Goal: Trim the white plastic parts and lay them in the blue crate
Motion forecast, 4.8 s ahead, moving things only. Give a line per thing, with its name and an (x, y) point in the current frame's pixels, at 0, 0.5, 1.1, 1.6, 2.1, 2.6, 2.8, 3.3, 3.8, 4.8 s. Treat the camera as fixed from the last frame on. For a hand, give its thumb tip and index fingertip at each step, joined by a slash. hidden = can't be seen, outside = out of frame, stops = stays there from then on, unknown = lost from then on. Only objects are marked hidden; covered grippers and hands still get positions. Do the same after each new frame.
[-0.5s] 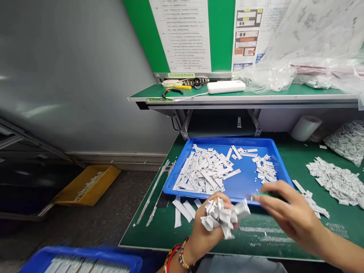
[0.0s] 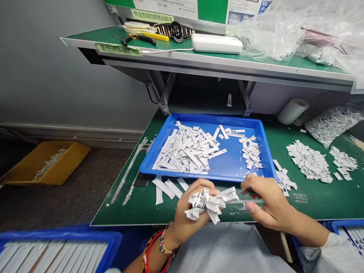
bunch of white plastic parts: (209, 204) (207, 200) (200, 191) (202, 196) (213, 218) (198, 211) (156, 215) (190, 207) (203, 208) (206, 215)
green-handled trimming knife: (250, 193) (241, 190) (243, 184) (247, 172) (248, 168) (244, 201) (236, 201) (231, 199) (227, 205) (236, 204)
white plastic strip: hidden hidden hidden hidden (234, 211) (223, 208) (216, 194) hidden hidden hidden
left hand: (220, 204)/(219, 196) (219, 200)/(217, 193) (213, 191)/(212, 185) (216, 198)/(214, 190) (219, 209)/(219, 199) (209, 209)/(208, 208) (171, 203)/(168, 202) (200, 206)/(196, 203) (213, 211)/(208, 209) (220, 220)/(214, 217)
right hand: (248, 200)/(243, 199) (232, 194)/(236, 197) (238, 191)/(230, 188) (242, 179)/(228, 167) (239, 174)/(227, 167) (230, 205)/(229, 202) (224, 201)/(223, 197) (229, 199)/(224, 199) (229, 210)/(219, 205) (239, 202)/(229, 203)

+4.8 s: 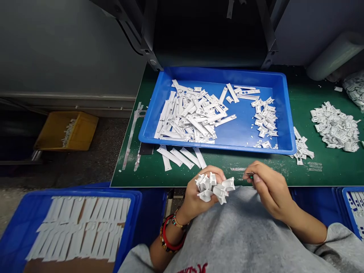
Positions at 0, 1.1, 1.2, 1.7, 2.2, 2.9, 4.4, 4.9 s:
bunch of white plastic parts: (213, 187) (214, 189) (213, 189) (215, 185) (197, 174) (214, 172) (212, 179) (215, 181)
green-handled trimming knife: (250, 178) (248, 187) (244, 188) (242, 185) (250, 167) (237, 173) (257, 177) (248, 178)
white plastic strip: hidden (230, 185) (229, 184) (229, 180) (228, 167) (217, 154) stops
left hand: (229, 193)/(222, 190) (229, 193)/(223, 191) (228, 192)/(222, 191) (224, 185)/(222, 185) (209, 174)/(208, 172) (225, 177)/(222, 169) (222, 183)/(223, 176) (227, 184)/(229, 188)
right hand: (253, 176)/(240, 177) (248, 188)/(243, 196) (240, 191)/(240, 198) (236, 182)/(241, 193) (236, 170)/(235, 167) (222, 177)/(220, 169) (248, 182)/(230, 169) (245, 176)/(244, 186)

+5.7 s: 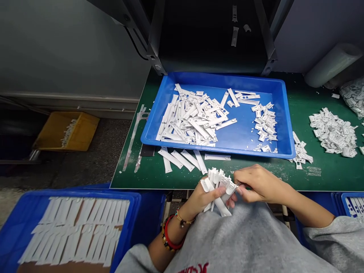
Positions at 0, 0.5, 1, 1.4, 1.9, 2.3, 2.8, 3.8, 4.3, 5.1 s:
bunch of white plastic parts: (218, 187) (220, 187) (222, 191) (226, 192) (221, 189) (217, 195) (217, 188) (207, 172) (214, 179) (216, 179)
green-handled trimming knife: (241, 184) (242, 184) (246, 188) (249, 196) (261, 191) (250, 191) (246, 185) (244, 173) (245, 178) (245, 180)
white plastic strip: hidden hidden hidden hidden hidden (239, 187) (236, 180) (218, 161) stops
left hand: (227, 189)/(233, 194) (229, 185)/(234, 193) (233, 195)/(237, 197) (236, 201)/(243, 208) (236, 199)/(239, 197) (230, 194)/(233, 186) (228, 188)/(230, 181) (218, 169)/(217, 171) (226, 179)/(225, 179) (228, 181)/(225, 181)
right hand: (235, 187)/(243, 193) (239, 187)/(248, 192) (244, 189)/(255, 194) (243, 202)/(254, 205) (252, 197)/(262, 200) (241, 194)/(251, 202) (240, 185)/(244, 196) (243, 172)/(237, 174) (240, 181)/(237, 180) (239, 183)/(237, 181)

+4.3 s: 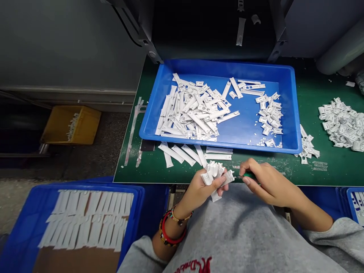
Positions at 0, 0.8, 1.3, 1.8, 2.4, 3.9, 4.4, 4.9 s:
bunch of white plastic parts: (215, 177) (217, 176) (219, 176) (220, 177) (224, 185) (220, 182) (213, 158) (222, 176)
green-handled trimming knife: (248, 176) (248, 178) (250, 167) (244, 183) (251, 180) (246, 176) (246, 174) (242, 170)
white plastic strip: hidden hidden hidden hidden hidden (228, 195) (219, 173) (213, 158)
left hand: (228, 177)/(226, 176) (230, 179)/(226, 179) (231, 180)/(226, 180) (230, 179)/(227, 182) (237, 188)/(237, 184) (232, 187)/(232, 186) (212, 162)/(218, 154) (232, 179)/(231, 177)
right hand: (242, 180)/(240, 178) (242, 181)/(240, 178) (247, 172)/(242, 169) (239, 182)/(242, 191) (237, 187)/(233, 178) (242, 181)/(249, 188) (242, 175)/(243, 180) (229, 177)/(227, 168)

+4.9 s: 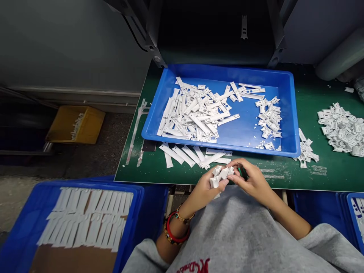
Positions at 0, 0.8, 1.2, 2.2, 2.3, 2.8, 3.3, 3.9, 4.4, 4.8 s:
bunch of white plastic parts: (220, 177) (222, 182) (224, 188) (224, 184) (224, 184) (227, 181) (216, 184) stops
green-handled trimming knife: (240, 171) (250, 179) (259, 172) (245, 186) (244, 186) (240, 175) (243, 178) (240, 181) (240, 186) (242, 179)
white plastic strip: hidden hidden hidden hidden hidden hidden (223, 188) (222, 193) (223, 196) (222, 192)
left hand: (230, 179)/(229, 178) (232, 188)/(233, 180) (235, 193)/(237, 184) (232, 189)/(235, 178) (232, 188)/(235, 177) (227, 181)/(231, 166) (225, 180)/(229, 187) (226, 186)/(229, 193) (228, 189)/(229, 198) (228, 186)/(232, 193)
right hand: (227, 177)/(226, 169) (244, 184)/(238, 182) (250, 178)/(245, 175) (238, 185)/(245, 194) (238, 184)/(244, 193) (236, 176)/(244, 189) (235, 178)/(245, 183) (234, 189)/(241, 192) (236, 193)/(238, 197) (244, 183)/(235, 182)

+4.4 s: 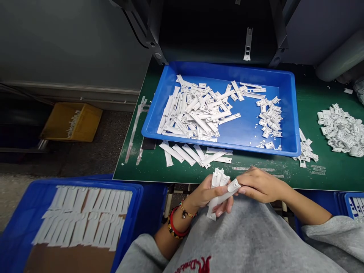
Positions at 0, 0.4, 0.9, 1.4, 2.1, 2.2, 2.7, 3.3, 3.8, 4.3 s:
bunch of white plastic parts: (220, 184) (219, 182) (216, 178) (216, 180) (220, 183) (221, 191) (212, 157) (217, 172) (223, 179) (219, 181)
green-handled trimming knife: (242, 185) (243, 177) (250, 164) (242, 174) (247, 176) (248, 167) (248, 166) (248, 176) (246, 180) (258, 173)
white plastic strip: (225, 194) (224, 190) (221, 183) (221, 185) (226, 190) (228, 199) (216, 155) stops
left hand: (230, 187)/(230, 196) (230, 184)/(233, 192) (227, 178)/(230, 183) (229, 181)/(230, 188) (232, 191)/(234, 201) (232, 192)/(231, 202) (209, 159)/(216, 152) (225, 173)/(221, 170) (221, 177)/(226, 175) (228, 180)/(225, 183)
right hand: (238, 191)/(239, 196) (246, 182)/(236, 181) (239, 170)/(228, 157) (240, 176)/(234, 173) (239, 176)/(238, 172) (242, 168)/(241, 165) (249, 163)/(247, 159) (243, 179)/(237, 172) (243, 185)/(233, 178) (259, 171)/(249, 174)

